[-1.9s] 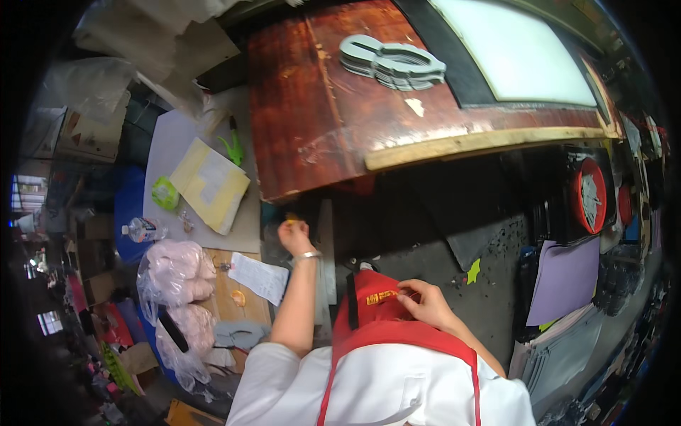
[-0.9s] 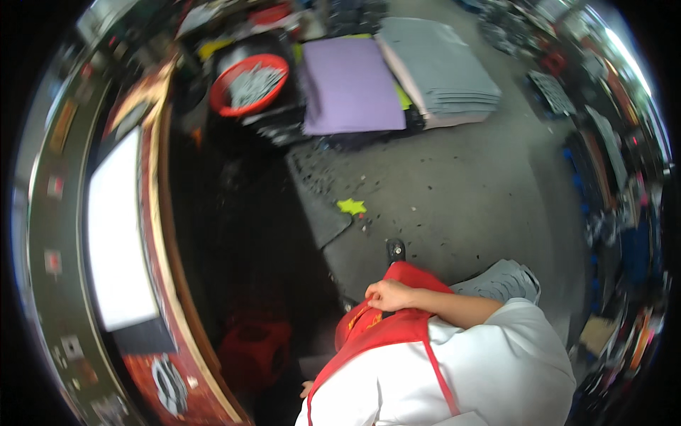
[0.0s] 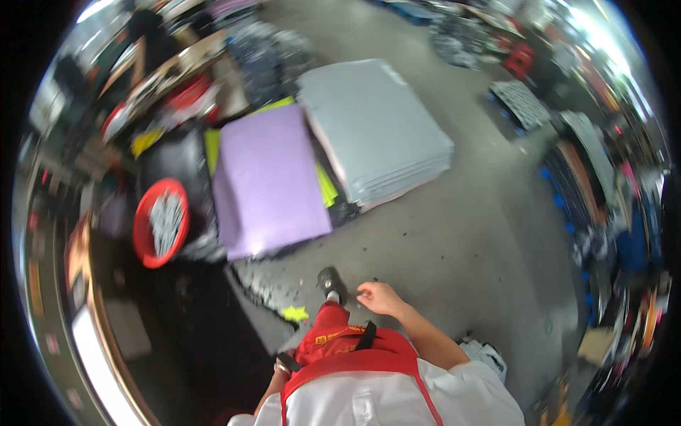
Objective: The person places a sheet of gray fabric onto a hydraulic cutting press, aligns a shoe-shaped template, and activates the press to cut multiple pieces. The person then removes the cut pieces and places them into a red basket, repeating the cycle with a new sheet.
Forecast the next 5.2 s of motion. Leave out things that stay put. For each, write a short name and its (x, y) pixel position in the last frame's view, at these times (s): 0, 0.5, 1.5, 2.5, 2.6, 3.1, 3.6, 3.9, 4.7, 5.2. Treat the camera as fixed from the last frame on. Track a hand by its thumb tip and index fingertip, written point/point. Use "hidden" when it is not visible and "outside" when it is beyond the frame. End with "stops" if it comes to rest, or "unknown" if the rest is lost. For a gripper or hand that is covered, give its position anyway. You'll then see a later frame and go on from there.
large gray fabric sheet: (372, 122) (372, 122) (368, 129) (302, 107) (290, 124) (290, 267) (202, 261) (166, 274) (117, 375) (104, 363)
left hand: (295, 357)/(292, 351) (252, 256)/(253, 251) (313, 230)/(313, 234) (337, 172)/(339, 156) (333, 191)/(331, 173) (269, 335)/(249, 321) (255, 390)/(246, 380) (210, 356)/(208, 343) outside outside
right hand: (359, 299)/(359, 290) (409, 193)/(405, 196) (420, 175)/(425, 181) (386, 158)/(364, 171) (370, 170)/(356, 183) (268, 218)/(301, 231) (143, 243)/(136, 233) (86, 287)/(84, 290) (83, 355)/(79, 350) (96, 326)/(92, 317)

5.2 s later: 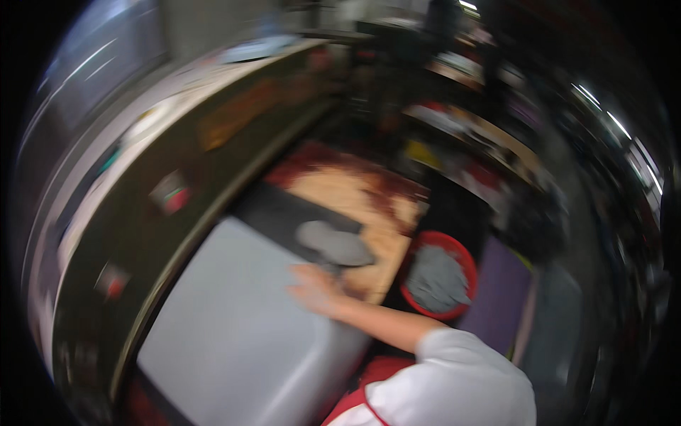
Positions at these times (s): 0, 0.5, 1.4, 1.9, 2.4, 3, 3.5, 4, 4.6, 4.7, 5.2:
large gray fabric sheet: (245, 330) (269, 314) (244, 304) (231, 300) (220, 310) (209, 310) (223, 307) (215, 311) (229, 305) stops
shoe-shaped cutting die: (335, 243) (335, 243) (335, 243) (335, 243) (307, 231) (214, 307) (162, 383) (132, 338) (132, 338) (132, 338) (149, 359)
red-brown wooden sliding press table: (330, 224) (330, 224) (330, 224) (330, 224) (330, 224) (330, 224) (330, 224) (258, 345) (247, 328) (247, 328) (279, 344)
left hand: outside (236, 341)/(220, 333) (218, 353)/(202, 349) (200, 370)/(186, 369) (196, 399)/(188, 404) (198, 396)/(186, 393) (201, 394)/(188, 391) (177, 382)/(166, 380) (173, 364)/(172, 362) (175, 364)/(174, 363) (220, 403)/(217, 401)
right hand: (289, 289)/(291, 270) (328, 308)/(334, 298) (317, 291)/(323, 281) (289, 281)/(289, 270) (336, 251)/(335, 223) (271, 309)/(258, 272) (212, 389)/(188, 370) (197, 195)/(217, 173) (224, 288)/(224, 285) (230, 290)/(233, 292) (193, 380)/(166, 353)

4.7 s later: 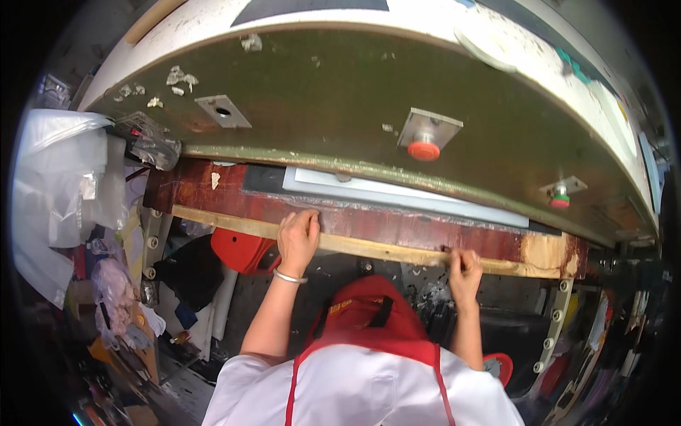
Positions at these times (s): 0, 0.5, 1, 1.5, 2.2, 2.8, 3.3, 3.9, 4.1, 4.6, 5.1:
shoe-shaped cutting die: (343, 178) (315, 217) (352, 259) (387, 193) (387, 193) (376, 243) (416, 230) (422, 204) (424, 197) (412, 218) (459, 253)
red-brown wooden sliding press table: (372, 226) (380, 273) (374, 302) (374, 273) (383, 234) (382, 301) (378, 302) (374, 263) (375, 249) (367, 283) (371, 315)
left hand: (314, 219)/(314, 216) (307, 298)/(307, 294) (307, 326)/(307, 322) (311, 260)/(312, 256) (311, 229)/(312, 228) (304, 321)/(303, 318) (305, 311)/(305, 306) (304, 229)/(305, 229) (304, 226)/(306, 226) (300, 287)/(302, 286) (298, 326)/(299, 324)
right hand: (454, 256)/(452, 259) (316, 258)/(330, 214) (361, 292)/(384, 255) (558, 183)/(584, 197) (439, 268)/(438, 265) (370, 282)/(406, 246) (409, 271)/(450, 236) (528, 194)/(563, 207) (453, 249)/(464, 236) (416, 255)/(443, 229) (442, 287)/(488, 262)

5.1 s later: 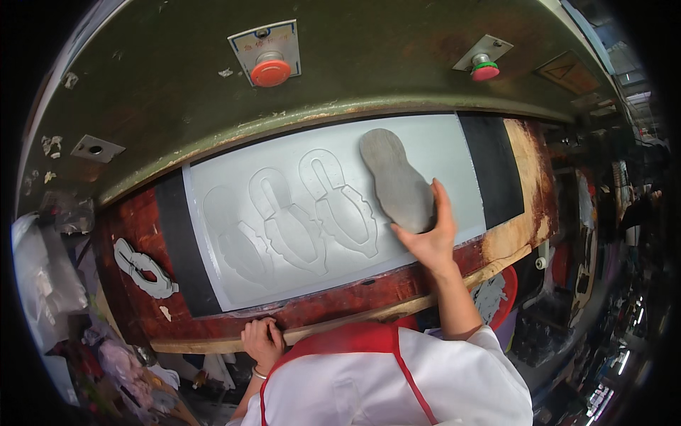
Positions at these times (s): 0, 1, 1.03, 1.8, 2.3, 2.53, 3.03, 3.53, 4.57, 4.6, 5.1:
large gray fabric sheet: (346, 202) (346, 202) (346, 202) (346, 202) (346, 202) (346, 202) (346, 202) (346, 202) (370, 239) (366, 241) (379, 243)
shoe-shaped cutting die: (397, 181) hidden hidden (392, 170) (444, 159) (440, 120) (440, 120) (440, 120) (519, 225) (517, 228) (514, 232)
red-brown wooden sliding press table: (351, 277) (329, 187) (329, 185) (344, 261) (346, 267) (334, 249) (334, 192) (326, 191) (372, 312) stops
gray shoe-shaped cut piece: hidden hidden hidden hidden hidden hidden hidden hidden (444, 239) (444, 239) (437, 252)
left hand: (272, 324)/(272, 322) (221, 212)/(225, 214) (222, 212)/(225, 214) (268, 317)/(268, 318) (269, 318)/(269, 319) (254, 285)/(254, 287) (225, 210)/(227, 213) (244, 234)/(245, 235) (228, 334)/(225, 340) (231, 343)/(228, 350) (424, 299)/(442, 277)
right hand: (396, 224)/(434, 179) (417, 134)/(460, 119) (407, 149)/(438, 137) (385, 210)/(424, 170) (431, 199)/(469, 171) (478, 130)/(496, 121) (442, 89)/(491, 83) (397, 203)/(402, 192) (498, 238)/(520, 226) (500, 244)/(523, 232) (460, 282)/(452, 272)

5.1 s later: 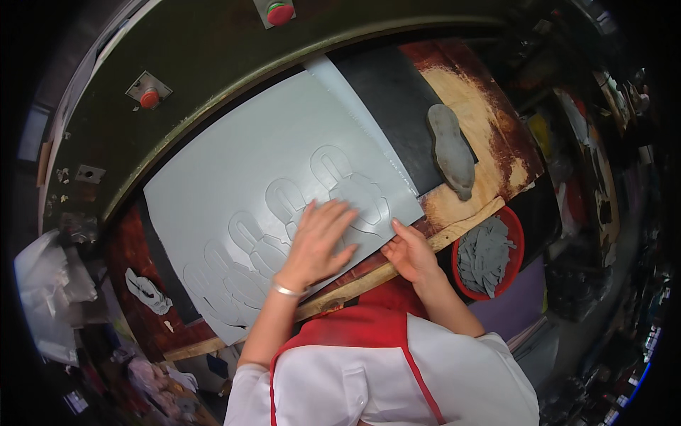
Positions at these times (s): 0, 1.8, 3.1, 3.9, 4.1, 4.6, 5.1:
large gray fabric sheet: (271, 192) (277, 190) (278, 197) (288, 176) (293, 167) (291, 199) (302, 196)
gray shoe-shaped cut piece: (211, 298) hidden (218, 296) (141, 326) (163, 324) stops
gray shoe-shaped cut piece: (259, 250) (200, 216) hidden hidden hidden hidden hidden
left hand: (344, 244)/(350, 213) (177, 229)/(178, 216) (240, 327)/(234, 311) (147, 333)/(137, 326) (177, 334)/(165, 320) (210, 314)/(202, 304) (186, 266)/(178, 263)
right hand: (397, 221)/(389, 214) (322, 270)/(308, 262) (256, 325)/(253, 293) (438, 227)/(435, 218) (458, 186)/(469, 182) (435, 235)/(434, 241) (451, 170)/(467, 140)

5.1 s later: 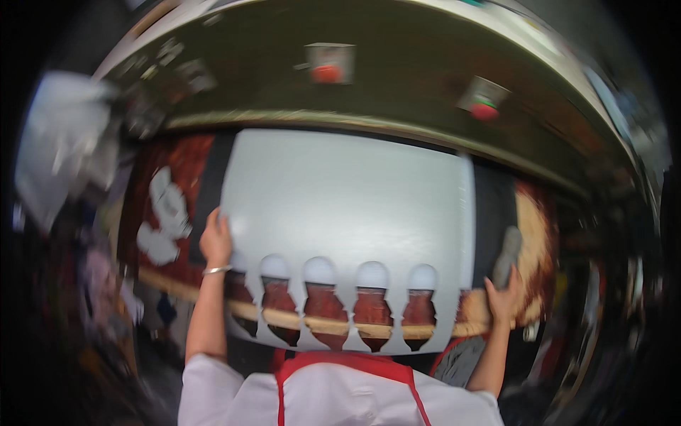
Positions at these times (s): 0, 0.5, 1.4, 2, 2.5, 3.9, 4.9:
large gray fabric sheet: (346, 229) (357, 216) (357, 189) (372, 167) (365, 205) (354, 189) (355, 233)
shoe-shaped cutting die: (507, 258) (345, 205) (282, 146) (272, 157) (264, 167) hidden (337, 169)
red-brown wooden sliding press table: (330, 296) (330, 296) (314, 229) (324, 176) (334, 270) (331, 229) (321, 308)
left hand: (223, 219)/(216, 210) (235, 230)/(226, 217) (250, 184)/(247, 193) (259, 158)/(257, 166) (246, 231)/(238, 234) (245, 162)/(245, 168) (234, 255)/(229, 252)
right hand: (488, 281)/(513, 265) (340, 259)/(370, 219) (494, 111)/(516, 115) (486, 180)/(492, 185) (280, 200)/(289, 158) (468, 162)/(486, 167) (333, 213)/(362, 172)

